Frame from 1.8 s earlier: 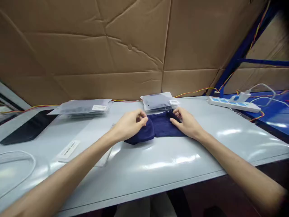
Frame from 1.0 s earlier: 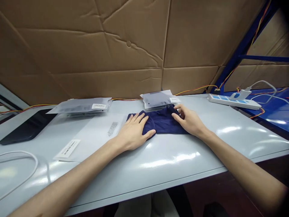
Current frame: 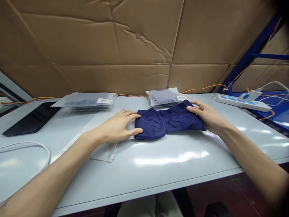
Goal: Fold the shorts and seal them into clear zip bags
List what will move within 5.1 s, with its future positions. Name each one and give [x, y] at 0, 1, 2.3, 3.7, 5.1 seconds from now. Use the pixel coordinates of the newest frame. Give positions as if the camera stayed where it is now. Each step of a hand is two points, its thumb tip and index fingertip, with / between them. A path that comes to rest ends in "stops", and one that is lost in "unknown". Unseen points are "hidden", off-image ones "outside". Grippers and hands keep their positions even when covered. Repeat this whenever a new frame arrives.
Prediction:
navy blue shorts: [168, 121] [156, 124] [162, 138] [139, 139] [139, 129]
clear zip bag with label: [96, 139] [100, 139] [119, 127] [117, 124] [124, 118]
left hand: [143, 129]/[140, 117] [129, 116]/[120, 121] [137, 123]/[136, 122] [139, 119]/[138, 120] [120, 125]/[120, 126]
right hand: [186, 107]/[184, 103] [159, 117]/[157, 122] [159, 123]/[156, 122] [148, 134]/[146, 141] [140, 133]/[131, 125]

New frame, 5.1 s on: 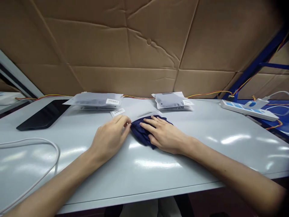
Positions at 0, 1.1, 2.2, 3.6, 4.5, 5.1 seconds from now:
navy blue shorts: [147, 130] [142, 123] [143, 123] [141, 119] [141, 118] [140, 117]
clear zip bag with label: [133, 119] [135, 110] [136, 110] [137, 115] stops
left hand: [129, 125]/[129, 126] [123, 124]/[127, 119] [126, 124]/[129, 122] [132, 129]/[135, 123] [134, 130]/[138, 127] [133, 129]/[138, 126]
right hand: [148, 135]/[139, 126] [153, 122]/[150, 119] [156, 125]/[152, 115] [153, 124]/[151, 116] [156, 122]/[151, 116] [158, 122]/[151, 115]

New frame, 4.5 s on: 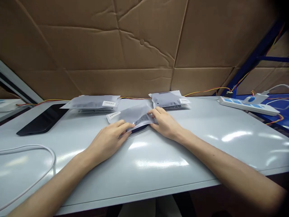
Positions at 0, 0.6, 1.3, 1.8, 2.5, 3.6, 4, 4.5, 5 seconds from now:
navy blue shorts: [137, 119] [136, 118] [136, 117] [138, 120] [141, 118] [138, 118] [135, 116] [134, 115] [132, 114]
clear zip bag with label: [133, 116] [133, 116] [133, 118] [137, 120] [139, 118] [136, 118] [133, 116] [133, 115] [132, 114]
left hand: [130, 131]/[134, 128] [129, 131]/[134, 127] [129, 134]/[134, 127] [128, 138]/[131, 136] [134, 136]/[134, 138] [130, 130]/[133, 136] [125, 125]/[127, 131] [123, 124]/[125, 129] [117, 119]/[116, 123]
right hand: [152, 123]/[147, 117] [154, 123]/[147, 116] [158, 119]/[152, 116] [153, 122]/[149, 119] [138, 140]/[139, 137] [141, 131]/[145, 135] [145, 124]/[148, 127] [148, 120]/[152, 123] [154, 114]/[157, 117]

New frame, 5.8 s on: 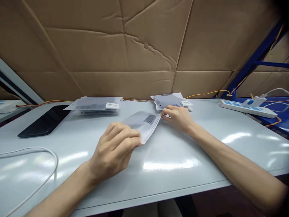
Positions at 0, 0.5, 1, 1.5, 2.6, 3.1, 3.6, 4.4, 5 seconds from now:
navy blue shorts: [138, 124] [130, 134] [128, 132] [125, 144] hidden [96, 97] stops
clear zip bag with label: [138, 126] [125, 142] [125, 141] [123, 152] hidden [94, 98] stops
clear zip bag with label: [170, 100] [170, 100] [169, 101] [167, 102] [166, 102] [159, 109] [154, 123] [153, 136] [153, 136]
navy blue shorts: hidden hidden [167, 101] [166, 102] [164, 103] [156, 109] [150, 119] [150, 127] [151, 128]
left hand: [136, 140]/[142, 146] [143, 146]/[145, 129] [141, 141]/[139, 123] [130, 126]/[132, 125] unknown
right hand: [164, 114]/[163, 116] [155, 121]/[154, 123] [175, 107]/[179, 102] [176, 111]/[176, 104] [173, 112]/[174, 107] [156, 123]/[162, 117] [152, 133]/[155, 131] [165, 113]/[167, 117] [168, 111]/[169, 118]

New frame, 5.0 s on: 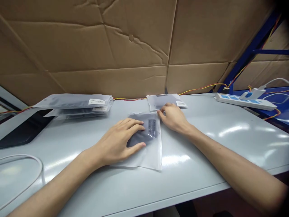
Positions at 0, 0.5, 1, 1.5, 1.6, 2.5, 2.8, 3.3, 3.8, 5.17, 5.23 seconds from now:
clear zip bag with label: [140, 140] [140, 142] [138, 144] [139, 142] [139, 140] [133, 135] [131, 134] [130, 134] [129, 133] [131, 135] [131, 136]
navy blue shorts: [140, 130] [141, 132] [140, 134] [139, 131] [139, 129] [134, 124] [132, 123] [131, 123] [130, 122] [130, 124] [130, 125]
left hand: [143, 144]/[145, 132] [144, 147]/[149, 126] [146, 149]/[150, 124] [147, 137]/[147, 123] [146, 135]/[146, 122] [139, 127]/[138, 118] [136, 125]/[135, 117] [135, 125]/[134, 117] [135, 124]/[134, 117] [136, 126]/[135, 117] [137, 127]/[136, 118]
right hand: [159, 110]/[161, 117] [159, 111]/[161, 117] [156, 113]/[158, 118] [154, 116]/[158, 121] [153, 117]/[157, 122] [148, 127]/[154, 131] [146, 129]/[151, 133] [145, 132]/[150, 135] [144, 138]/[151, 141] [151, 125]/[150, 127] [151, 124]/[150, 125]

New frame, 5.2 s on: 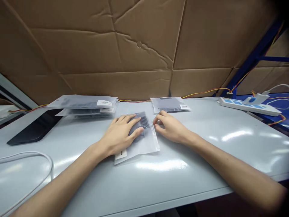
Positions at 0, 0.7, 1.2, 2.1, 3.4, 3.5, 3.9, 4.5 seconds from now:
clear zip bag with label: [136, 136] [139, 144] [139, 143] [133, 138] [116, 139] [114, 140] [110, 141] [110, 140]
navy blue shorts: [136, 125] [139, 130] [147, 126] [158, 121] [156, 126] stops
left hand: [142, 127]/[141, 118] [149, 134]/[148, 120] [152, 139]/[149, 120] [140, 131]/[136, 116] [134, 123]/[131, 122] [133, 123]/[130, 122] [130, 122]/[125, 122] [131, 125]/[126, 123]
right hand: [156, 125]/[154, 126] [148, 128]/[153, 132] unknown

